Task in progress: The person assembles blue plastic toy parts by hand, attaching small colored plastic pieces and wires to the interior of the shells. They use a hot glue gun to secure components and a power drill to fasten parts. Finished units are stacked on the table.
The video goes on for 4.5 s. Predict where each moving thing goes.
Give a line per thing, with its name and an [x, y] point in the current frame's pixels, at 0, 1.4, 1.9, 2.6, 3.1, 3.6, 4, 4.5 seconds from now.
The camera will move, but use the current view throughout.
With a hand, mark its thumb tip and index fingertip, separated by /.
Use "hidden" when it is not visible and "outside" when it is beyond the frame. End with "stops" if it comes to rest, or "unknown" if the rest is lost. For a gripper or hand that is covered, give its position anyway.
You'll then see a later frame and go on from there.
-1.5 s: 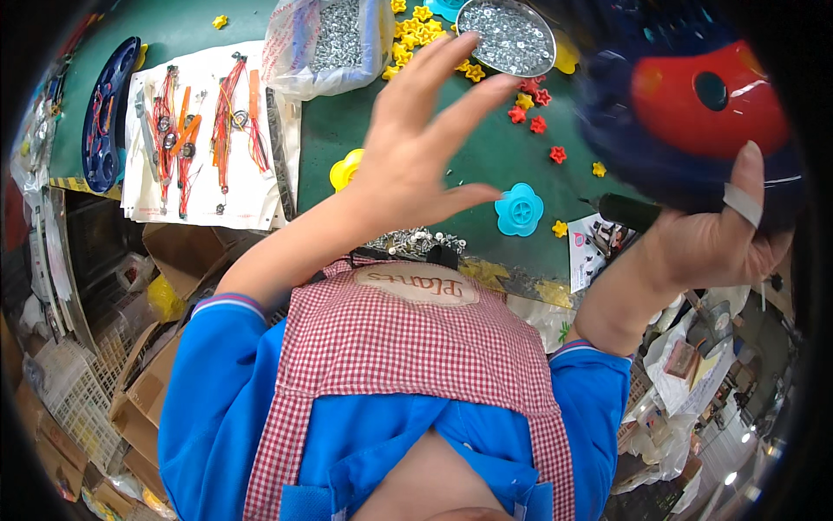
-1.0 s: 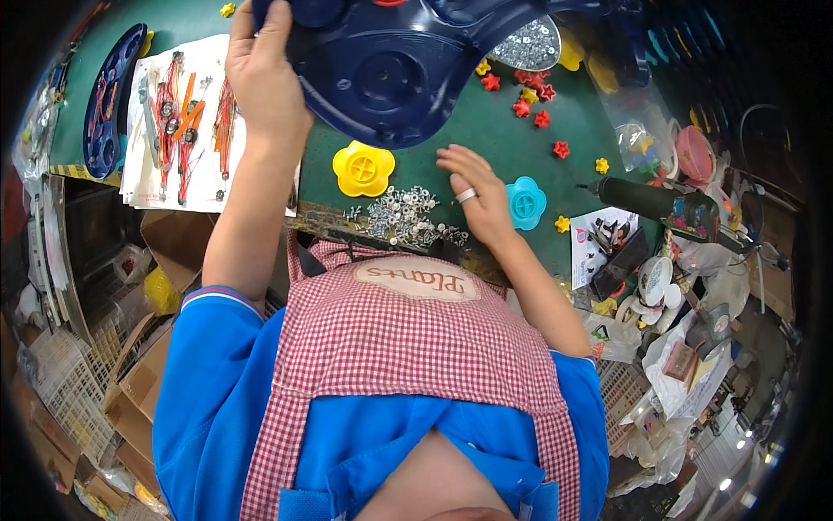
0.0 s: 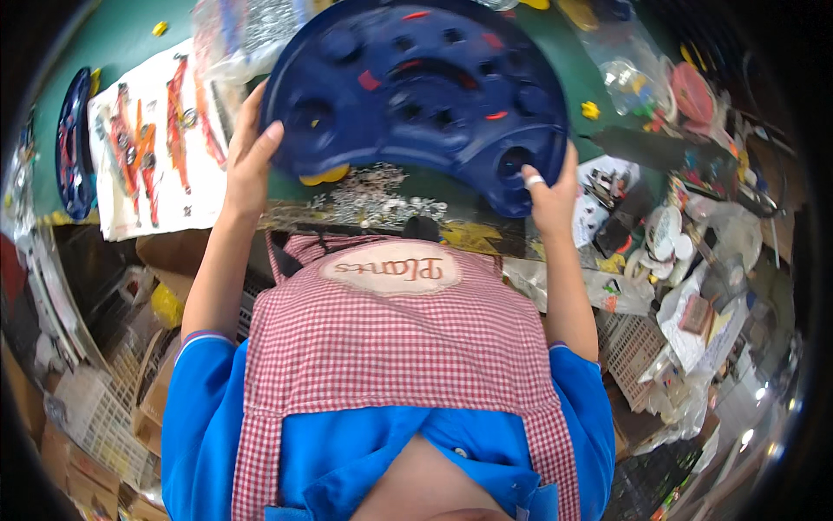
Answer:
dark blue plastic toy shell: [419, 98] [400, 119] stops
red plastic star: hidden hidden [459, 81] [409, 139] stops
yellow plastic star: hidden [559, 76] [478, 84] [437, 140] stops
left hand: [292, 125]/[277, 83] [395, 121]/[404, 99] [446, 92]/[447, 67] [405, 130]/[406, 116] [415, 215]/[413, 210] [400, 125]/[401, 123] stops
right hand: [530, 167]/[560, 131] [557, 85]/[563, 70] [469, 87]/[471, 65] [440, 141]/[448, 130] [446, 137]/[452, 124] [448, 140]/[448, 130] [443, 187]/[446, 178] [435, 206]/[435, 202]

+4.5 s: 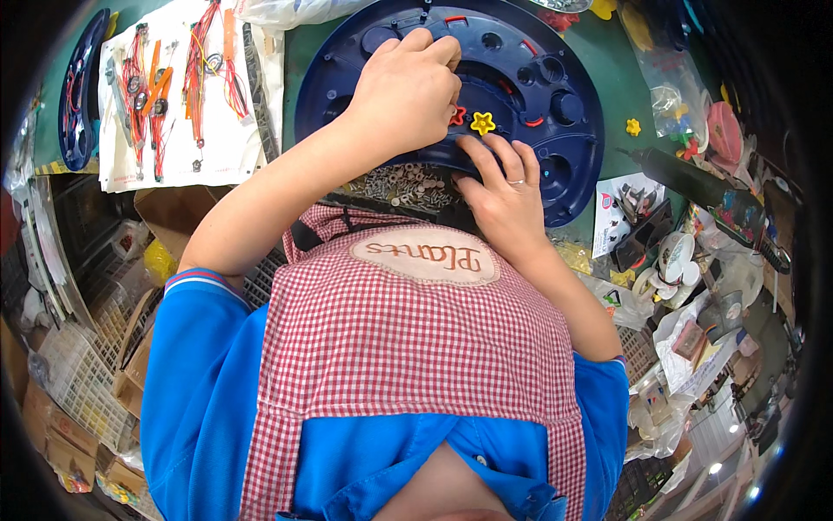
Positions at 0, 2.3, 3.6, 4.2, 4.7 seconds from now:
orange circuit board with wire harness: [221, 63] [230, 81] [365, 80] [451, 112] [374, 131]
black electric screwdriver: [705, 193] [705, 193] [705, 193] [593, 258] [610, 251]
right hand: [468, 193]/[469, 189] [506, 130]/[506, 120] [713, 215]/[722, 223] [555, 262]/[582, 160] [631, 345]/[657, 163]

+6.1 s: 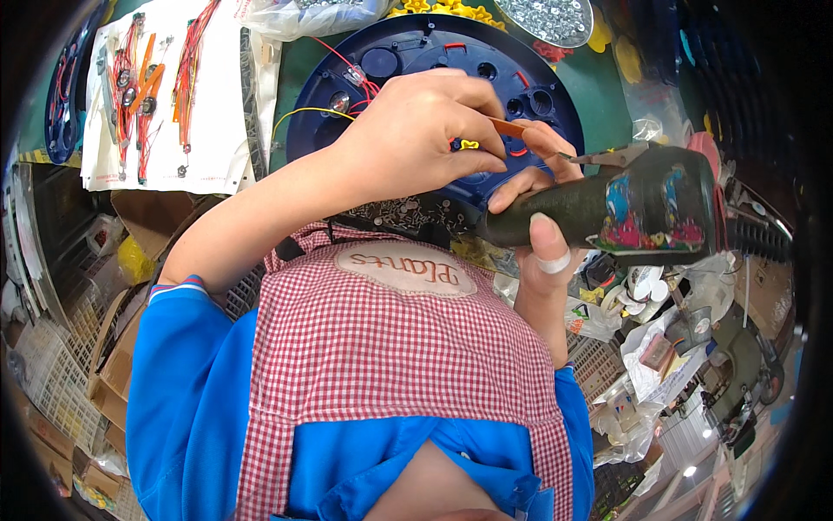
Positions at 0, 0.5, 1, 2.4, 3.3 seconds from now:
orange circuit board with wire harness: [501, 126] [458, 147] [452, 148] [425, 135] [425, 135]
black electric screwdriver: [605, 211] [638, 247] [603, 211] [624, 238] [572, 270]
left hand: [490, 160]/[498, 142] [433, 145]/[440, 138] [436, 147]/[440, 141] [378, 229]/[378, 224] [405, 218]/[409, 206]
right hand: [531, 224]/[529, 125] [631, 271]/[623, 130] [551, 207]/[579, 97] [602, 247]/[630, 141] [577, 343]/[581, 169]

